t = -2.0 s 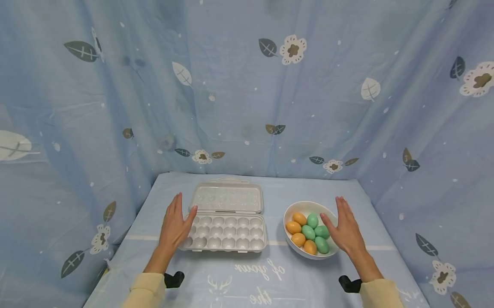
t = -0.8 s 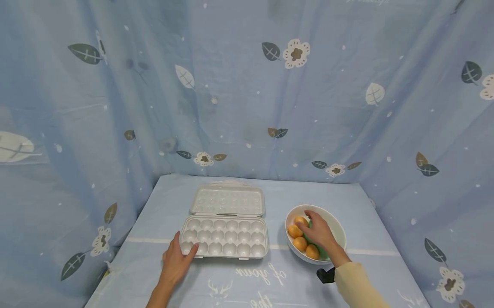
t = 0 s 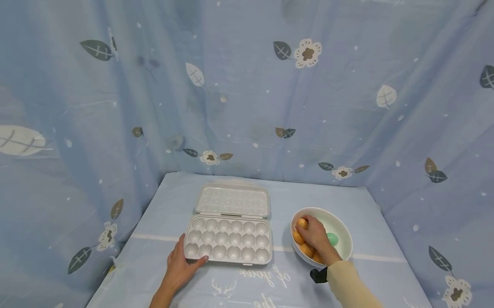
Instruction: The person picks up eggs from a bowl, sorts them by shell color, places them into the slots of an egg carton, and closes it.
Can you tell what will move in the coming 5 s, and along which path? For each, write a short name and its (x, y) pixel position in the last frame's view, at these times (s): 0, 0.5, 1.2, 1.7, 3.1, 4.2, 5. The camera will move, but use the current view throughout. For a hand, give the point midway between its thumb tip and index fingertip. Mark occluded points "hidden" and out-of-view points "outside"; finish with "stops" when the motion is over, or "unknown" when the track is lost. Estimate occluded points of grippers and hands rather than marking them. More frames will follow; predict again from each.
orange egg: (302, 223) (302, 223) (288, 202) (261, 203) (202, 222) stops
right hand: (298, 222) (299, 223) (284, 201) (255, 202) (198, 221) (197, 219) (227, 209)

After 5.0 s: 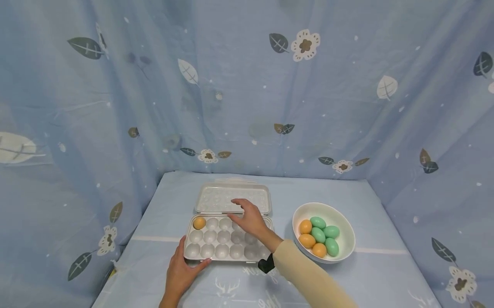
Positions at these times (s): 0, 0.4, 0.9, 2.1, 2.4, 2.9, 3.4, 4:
orange egg: (305, 227) (305, 227) hidden (301, 227) (300, 227) (301, 220) (293, 206) (263, 208)
right hand: (228, 208) (249, 204) (281, 208) (299, 227) (296, 227) (296, 220) (287, 205) (258, 208)

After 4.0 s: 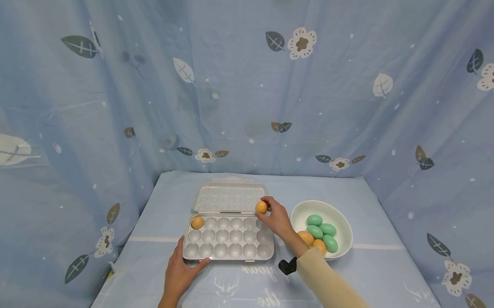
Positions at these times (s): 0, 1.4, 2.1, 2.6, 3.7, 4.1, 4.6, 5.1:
orange egg: (261, 207) (214, 220) (209, 222) stops
right hand: (256, 207) (209, 221) (206, 222) (210, 220) (253, 205) (271, 206) (289, 213) (303, 227)

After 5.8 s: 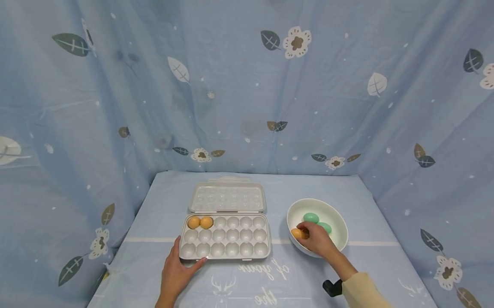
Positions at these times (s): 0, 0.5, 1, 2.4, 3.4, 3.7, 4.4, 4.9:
orange egg: (298, 233) (297, 231) (293, 215) (237, 214) (221, 221) stops
right hand: (295, 235) (293, 232) (289, 215) (233, 216) (218, 221) (221, 221) (235, 211) (260, 210)

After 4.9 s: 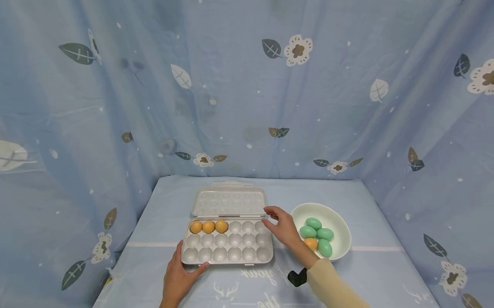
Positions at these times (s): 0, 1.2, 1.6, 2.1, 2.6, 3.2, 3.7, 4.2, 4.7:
orange egg: (311, 244) (311, 244) (308, 245) (301, 241) (299, 230) (286, 219) (266, 220) (249, 222) (238, 224)
right hand: (261, 215) (303, 239) (304, 244) (298, 243) (295, 231) (282, 219) (262, 220) (245, 224) (235, 225)

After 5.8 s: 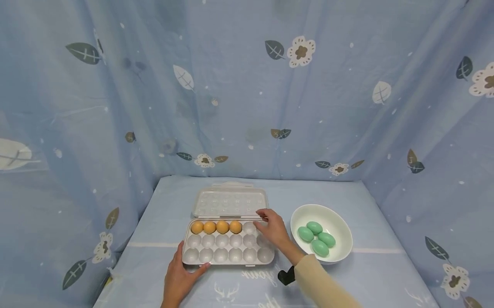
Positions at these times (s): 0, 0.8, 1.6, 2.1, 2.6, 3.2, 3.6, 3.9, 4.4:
green egg: (306, 234) hidden (303, 232) (299, 234) (298, 225) (282, 217) (257, 221) (242, 225) (215, 231)
right hand: (252, 219) (287, 218) (301, 232) (295, 234) (293, 224) (278, 216) (253, 222) (237, 226) (210, 233)

